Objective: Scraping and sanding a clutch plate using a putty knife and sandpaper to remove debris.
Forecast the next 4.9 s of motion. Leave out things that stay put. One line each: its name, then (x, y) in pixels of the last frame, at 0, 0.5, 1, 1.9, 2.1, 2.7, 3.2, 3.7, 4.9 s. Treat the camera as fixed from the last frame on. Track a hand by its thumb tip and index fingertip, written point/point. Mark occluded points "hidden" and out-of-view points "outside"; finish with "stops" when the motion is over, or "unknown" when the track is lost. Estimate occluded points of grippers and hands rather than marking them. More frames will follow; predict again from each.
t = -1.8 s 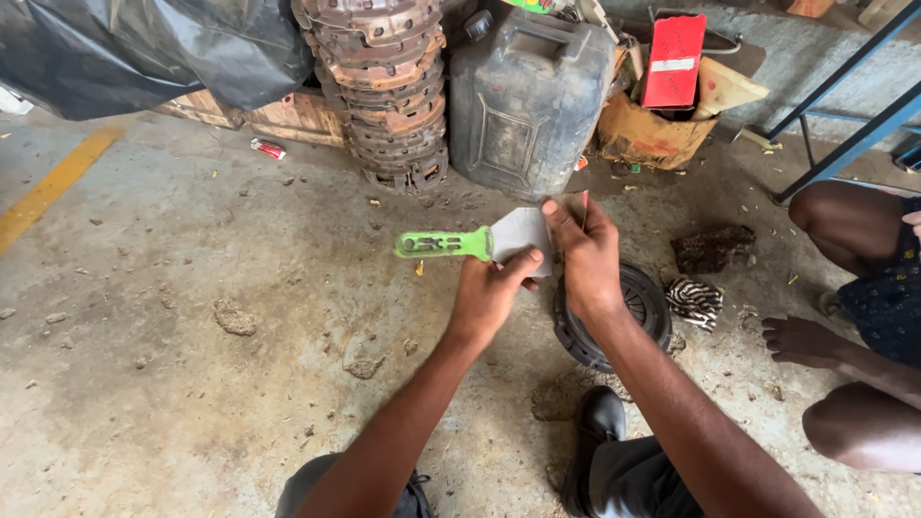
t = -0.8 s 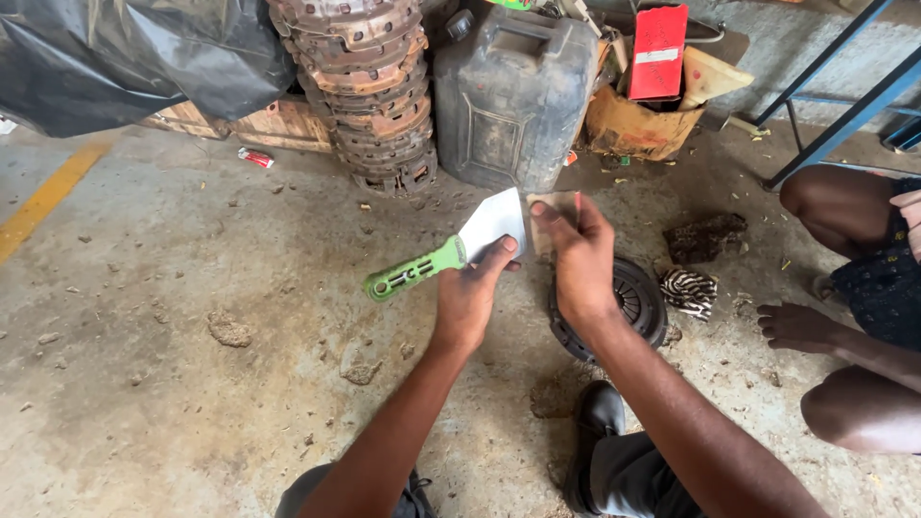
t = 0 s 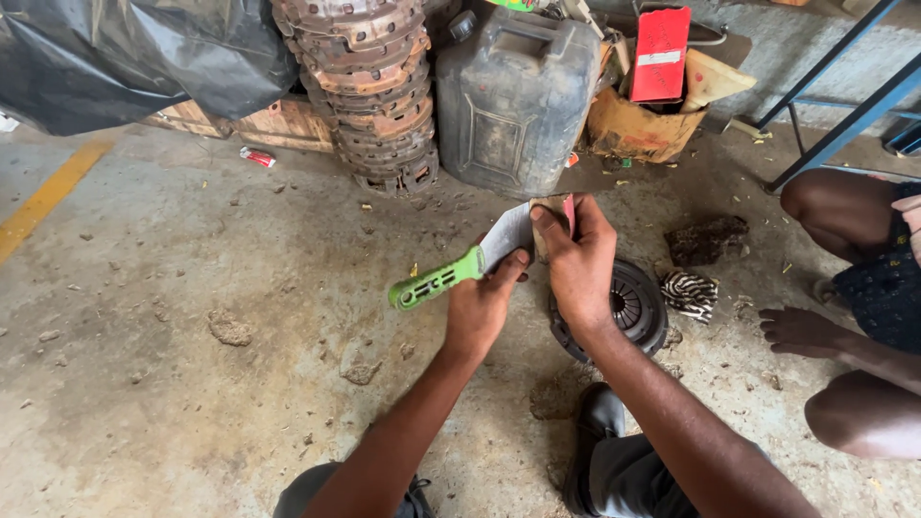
putty knife with green handle: (473, 262) (470, 251) (476, 259) (460, 247) (445, 239) (474, 256) (478, 253) (467, 248) (439, 241)
folded tan and red sandpaper: (553, 217) (547, 223) (556, 211) (544, 218) (533, 227) (554, 209) (589, 198) (556, 209) (530, 230)
left hand: (522, 252)/(519, 237) (519, 251)/(519, 240) (522, 256)/(523, 245) (510, 242)/(514, 235) (496, 230)/(496, 219) (523, 256)/(525, 245) (531, 257)/(530, 244) (520, 246)/(519, 238) (495, 232)/(487, 212)
right hand: (538, 211)/(546, 221) (539, 216)/(545, 224) (541, 209)/(547, 217) (530, 217)/(535, 222) (525, 226)/(527, 229) (542, 206)/(550, 212) (577, 187)/(579, 177) (540, 202)/(548, 205) (519, 226)/(532, 236)

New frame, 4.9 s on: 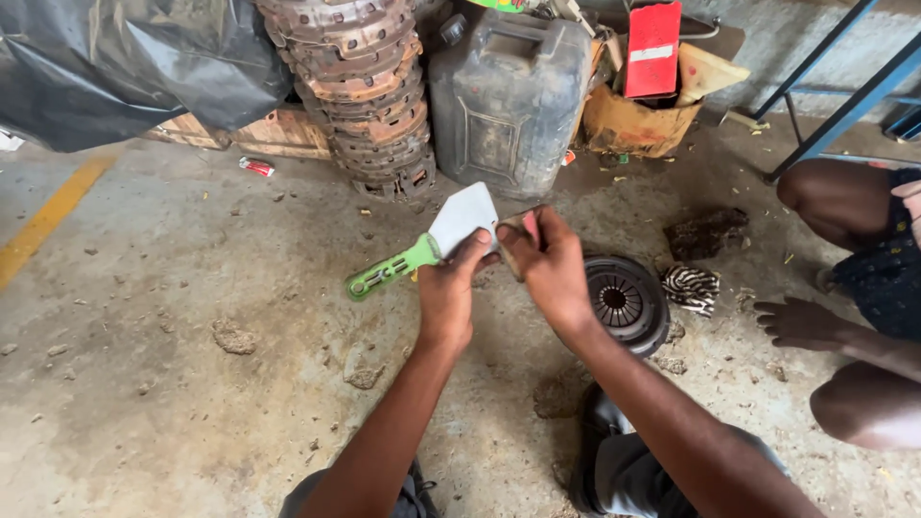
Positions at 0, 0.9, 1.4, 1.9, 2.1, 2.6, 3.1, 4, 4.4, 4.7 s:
putty knife with green handle: (430, 248) (450, 250) (434, 240) (462, 256) (444, 243) (444, 245) (467, 258) (430, 243) (427, 249) (433, 250)
folded tan and red sandpaper: (520, 233) (526, 216) (515, 232) (536, 218) (526, 229) (524, 234) (536, 215) (566, 209) (524, 228) (518, 232)
left hand: (484, 236)/(477, 217) (503, 246)/(499, 231) (490, 234)/(488, 223) (508, 249)/(509, 239) (502, 242)/(502, 230) (492, 245)/(493, 235) (509, 253)/(509, 239) (480, 238)/(480, 226) (477, 235)/(474, 221) (483, 239)/(482, 228)
right hand: (508, 230)/(521, 240) (510, 214)/(522, 221) (502, 224)/(518, 233) (520, 215)/(529, 223) (514, 221)/(524, 230) (511, 229)/(518, 238) (518, 212)/(532, 223) (556, 194)/(559, 184) (512, 220)/(517, 212) (505, 228)/(517, 230)

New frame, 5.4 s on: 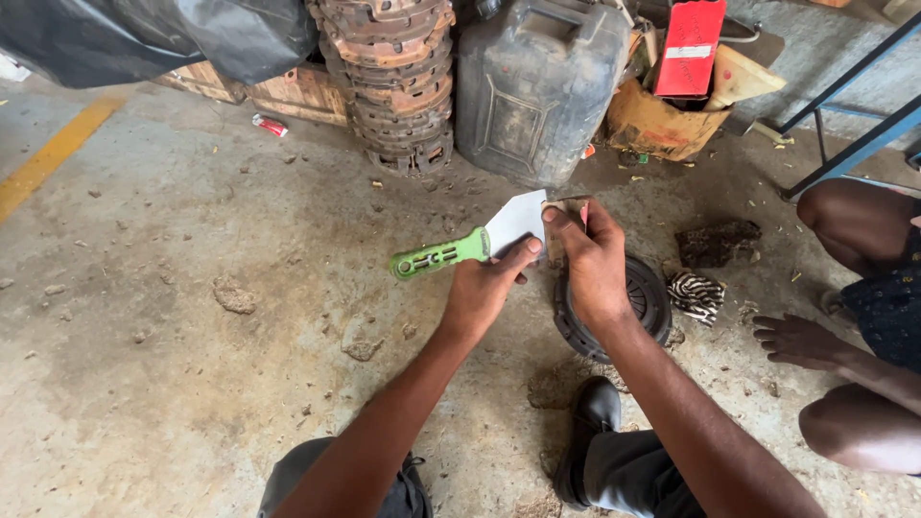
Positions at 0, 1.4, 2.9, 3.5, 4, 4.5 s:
putty knife with green handle: (481, 243) (464, 239) (474, 243) (490, 246) (464, 239) (460, 238)
folded tan and red sandpaper: (566, 219) (545, 222) (555, 220) (598, 197) (586, 195) (572, 204)
left hand: (532, 244)/(533, 238) (511, 234)/(517, 230) (516, 236)/(520, 230) (543, 250)/(547, 239) (512, 230)/(514, 218) (512, 229)/(511, 219)
right hand: (552, 215)/(552, 213) (542, 218)/(536, 211) (543, 222)/(542, 225) (590, 199)/(583, 191) (578, 198)/(578, 186) (563, 207)/(563, 191)

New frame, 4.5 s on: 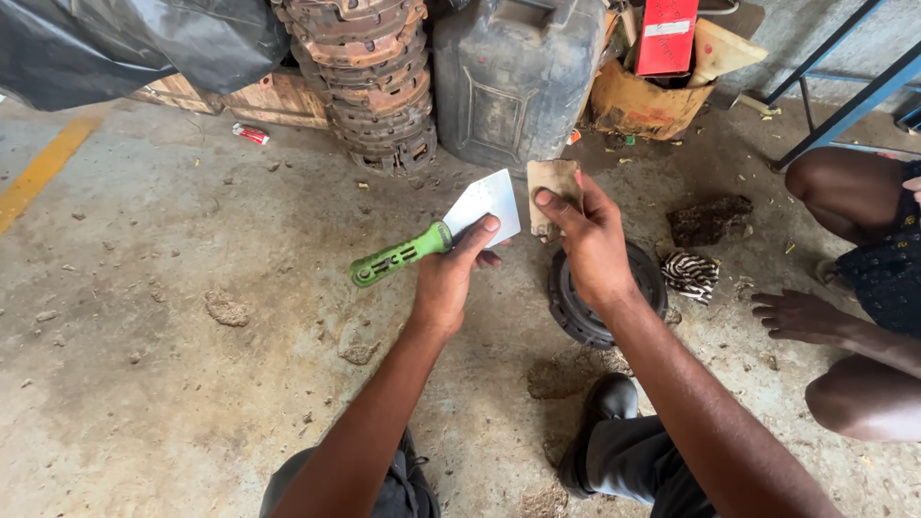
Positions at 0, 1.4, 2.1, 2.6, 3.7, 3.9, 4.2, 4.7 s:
putty knife with green handle: (442, 235) (445, 234) (440, 248) (440, 249) (416, 235) (420, 237) (426, 233) (433, 238)
folded tan and red sandpaper: (553, 193) (527, 213) (520, 209) (515, 212) (511, 219) (512, 215) (514, 214) (517, 209)
left hand: (493, 222)/(493, 212) (499, 228)/(500, 233) (499, 228)/(505, 242) (500, 229)/(504, 245) (460, 202)/(475, 207) (471, 210)/(484, 219) (478, 210)/(489, 222) (484, 214)/(498, 217)
right hand: (543, 197)/(543, 180) (518, 220)/(513, 210) (514, 220)/(512, 214) (510, 222)/(502, 211) (497, 229)/(498, 223) (504, 226)/(500, 221) (503, 222)/(508, 234) (504, 222)/(511, 234)

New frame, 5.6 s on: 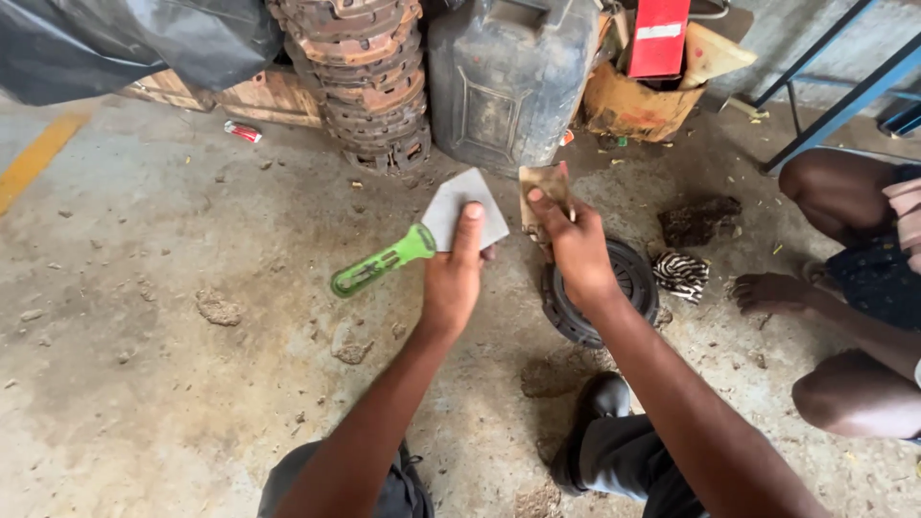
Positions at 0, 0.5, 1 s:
folded tan and red sandpaper: (544, 194) (509, 215) (510, 217)
right hand: (535, 198)/(526, 199) (496, 224)/(496, 222) (504, 224)/(506, 232)

